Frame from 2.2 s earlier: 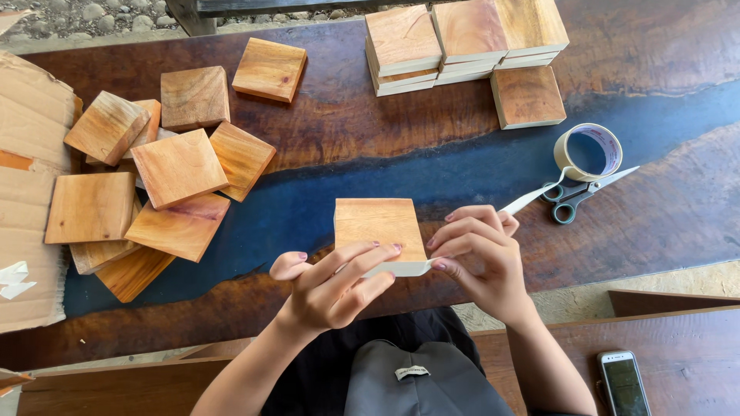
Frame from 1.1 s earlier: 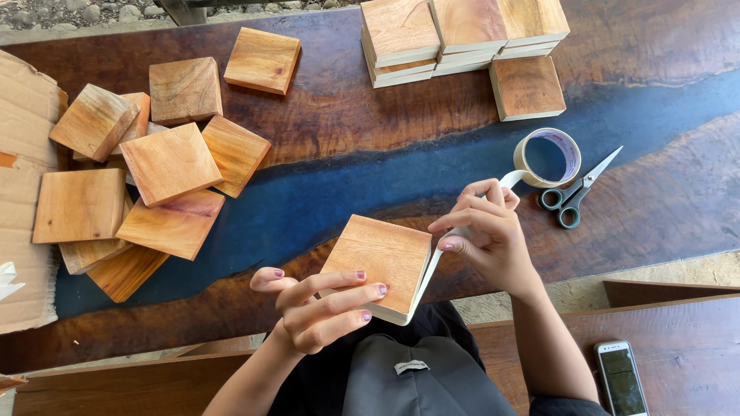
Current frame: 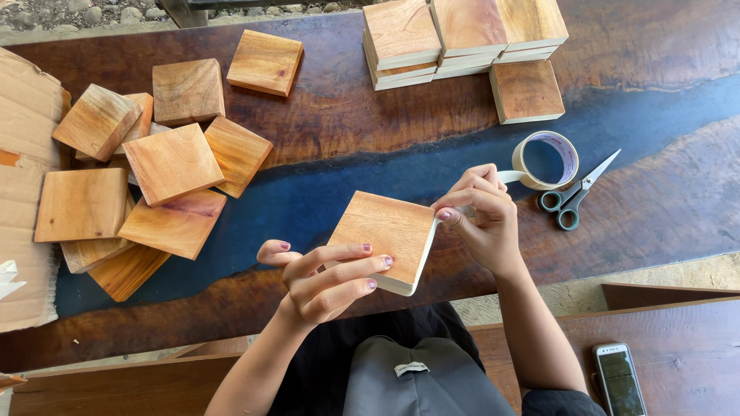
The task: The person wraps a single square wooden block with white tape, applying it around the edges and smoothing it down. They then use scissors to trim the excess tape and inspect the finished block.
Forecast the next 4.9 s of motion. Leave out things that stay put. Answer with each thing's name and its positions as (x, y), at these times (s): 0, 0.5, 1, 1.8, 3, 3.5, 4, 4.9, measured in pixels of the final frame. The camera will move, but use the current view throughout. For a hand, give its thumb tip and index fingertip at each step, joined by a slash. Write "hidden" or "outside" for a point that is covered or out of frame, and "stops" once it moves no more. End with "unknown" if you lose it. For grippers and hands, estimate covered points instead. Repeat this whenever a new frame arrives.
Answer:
square wooden block with taped edges: (384, 242) (383, 244) (391, 254) (382, 233) (384, 233) (388, 232) (404, 243) (371, 217)
left hand: (373, 281)/(372, 287) (382, 281)/(373, 292) (380, 260)/(353, 262) (361, 227)/(350, 203) (406, 262)/(409, 225) (398, 246)/(416, 225) (415, 239)/(420, 245) (365, 214)/(385, 204)
right hand: (435, 205)/(430, 207) (435, 207)/(429, 209) (445, 224)/(429, 224) (416, 234)/(418, 237) (419, 233)/(423, 241) (429, 243)/(433, 243) (428, 247)/(434, 250) (391, 231)/(414, 235)

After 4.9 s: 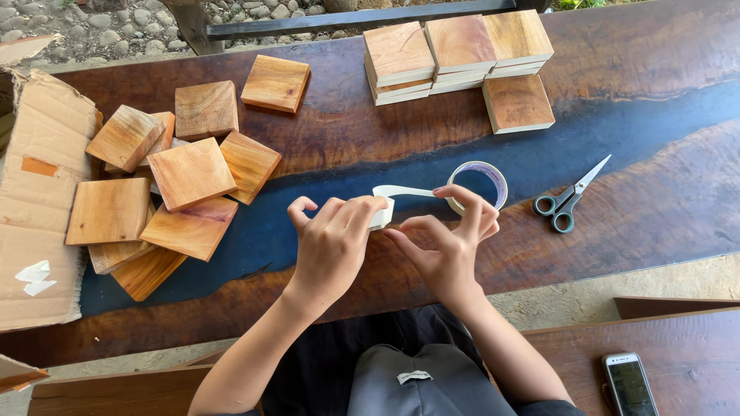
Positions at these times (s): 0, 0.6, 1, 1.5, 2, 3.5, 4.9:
square wooden block with taped edges: (370, 215) (360, 216) (341, 224) (324, 227) (320, 229) (306, 235) (392, 223)
roll of white tape: (476, 190) (476, 190) (479, 197) (481, 204) (486, 192) (570, 157) (556, 166)
left hand: (365, 214)/(383, 202) (360, 213)/(369, 197) (337, 219)/(352, 210) (313, 223)/(337, 229) (322, 207)/(331, 191) (334, 213)/(345, 222) (359, 232)/(358, 232)
right hand: (389, 228)/(410, 231) (389, 220)/(389, 181) (463, 197)/(461, 171) (487, 184)/(482, 167) (501, 176)/(501, 166) (598, 163)/(591, 145) (443, 214)/(452, 219)

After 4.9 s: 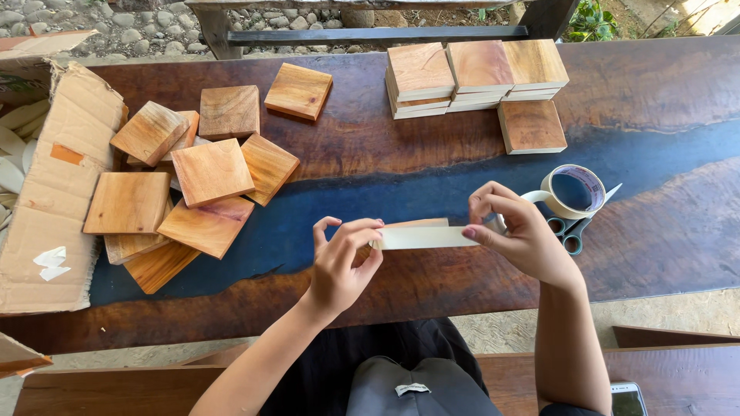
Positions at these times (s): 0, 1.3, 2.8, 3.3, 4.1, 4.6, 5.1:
square wooden block with taped edges: (413, 233) (399, 189) (402, 194) (407, 202) stops
left hand: (379, 240)/(380, 240) (378, 203)/(382, 206) (381, 206)/(383, 211) (374, 197)/(372, 185) (420, 218)/(425, 179) (377, 191)/(386, 170) (374, 188)/(377, 191)
right hand: (464, 227)/(472, 233) (447, 197)/(458, 205) (446, 197)/(459, 206) (443, 195)/(452, 204) stops

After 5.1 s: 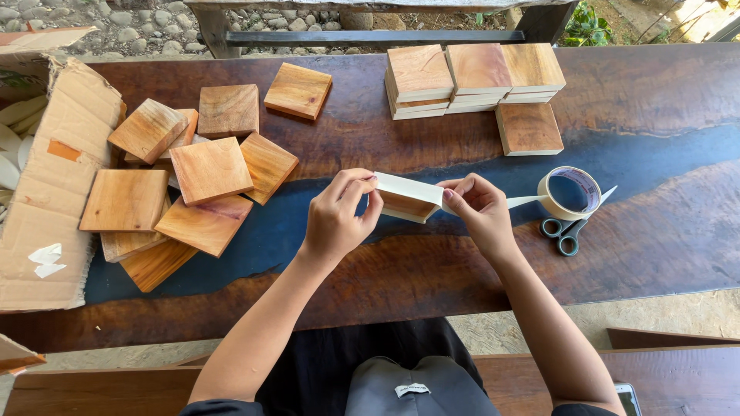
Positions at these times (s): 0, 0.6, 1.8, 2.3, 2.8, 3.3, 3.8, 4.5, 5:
square wooden block with taped edges: (406, 198) (422, 201) (423, 212) (409, 203) (405, 202) (405, 204) (413, 211) (403, 194) (406, 191)
left hand: (373, 187)/(376, 190) (416, 192)/(425, 192) (400, 211)/(417, 205) (392, 213)/(401, 213) (393, 214)/(398, 217) (394, 217)/(397, 221) (390, 210)/(384, 199) (367, 186)/(381, 164) (412, 229)/(433, 181)
right hand: (442, 190)/(450, 201) (442, 190)/(451, 201) (469, 203)/(469, 207) (451, 200)/(447, 198) (448, 204)/(444, 200) (447, 204)/(445, 201) (450, 211)/(448, 205) (440, 191)/(442, 187) (439, 189)/(440, 187)

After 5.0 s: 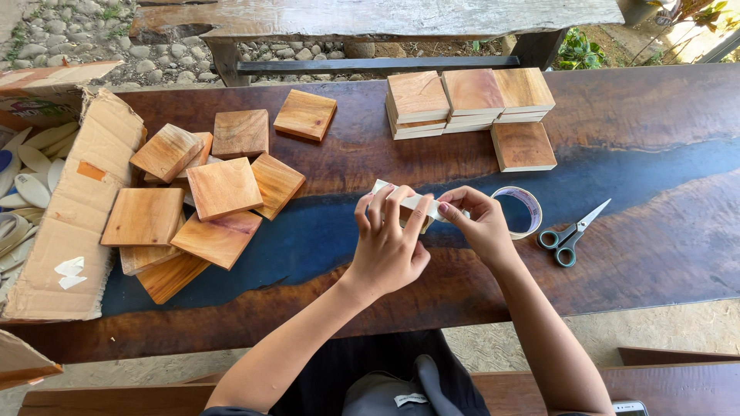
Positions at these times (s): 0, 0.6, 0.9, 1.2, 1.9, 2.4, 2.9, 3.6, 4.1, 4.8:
left hand: (413, 241)/(430, 195) (374, 237)/(390, 190) (360, 216)/(356, 172) (370, 195)/(379, 192) (420, 202)/(430, 206) (420, 200)/(432, 204) (424, 206)/(429, 208) (400, 221)/(408, 218) (431, 225)/(424, 213) (430, 233)/(433, 221)

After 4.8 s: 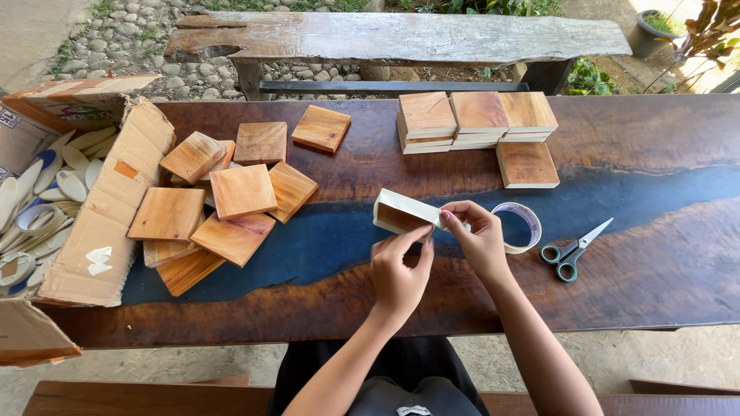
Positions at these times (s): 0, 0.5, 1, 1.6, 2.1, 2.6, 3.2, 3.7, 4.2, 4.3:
square wooden block with taped edges: (406, 215) (413, 219) (414, 221) (410, 221) (410, 222) (412, 227) (411, 224) (417, 228) (409, 234) (410, 237)
left hand: (431, 239)/(433, 228) (409, 219)/(427, 207) (416, 216)/(426, 211) (416, 209)/(426, 206) (416, 210)/(424, 209) (420, 210)/(426, 210) (418, 207)/(427, 209) (416, 224)/(430, 212) (401, 229)/(422, 214) (402, 233)/(424, 218)
right hand: (440, 212)/(439, 208) (438, 212)/(439, 210) (438, 211)/(437, 207) (424, 215)/(436, 225) (433, 214)/(440, 225) (439, 216)/(447, 223) (436, 213)/(441, 212) (444, 218)/(449, 220) (437, 253)/(436, 231) (440, 245)/(434, 231)

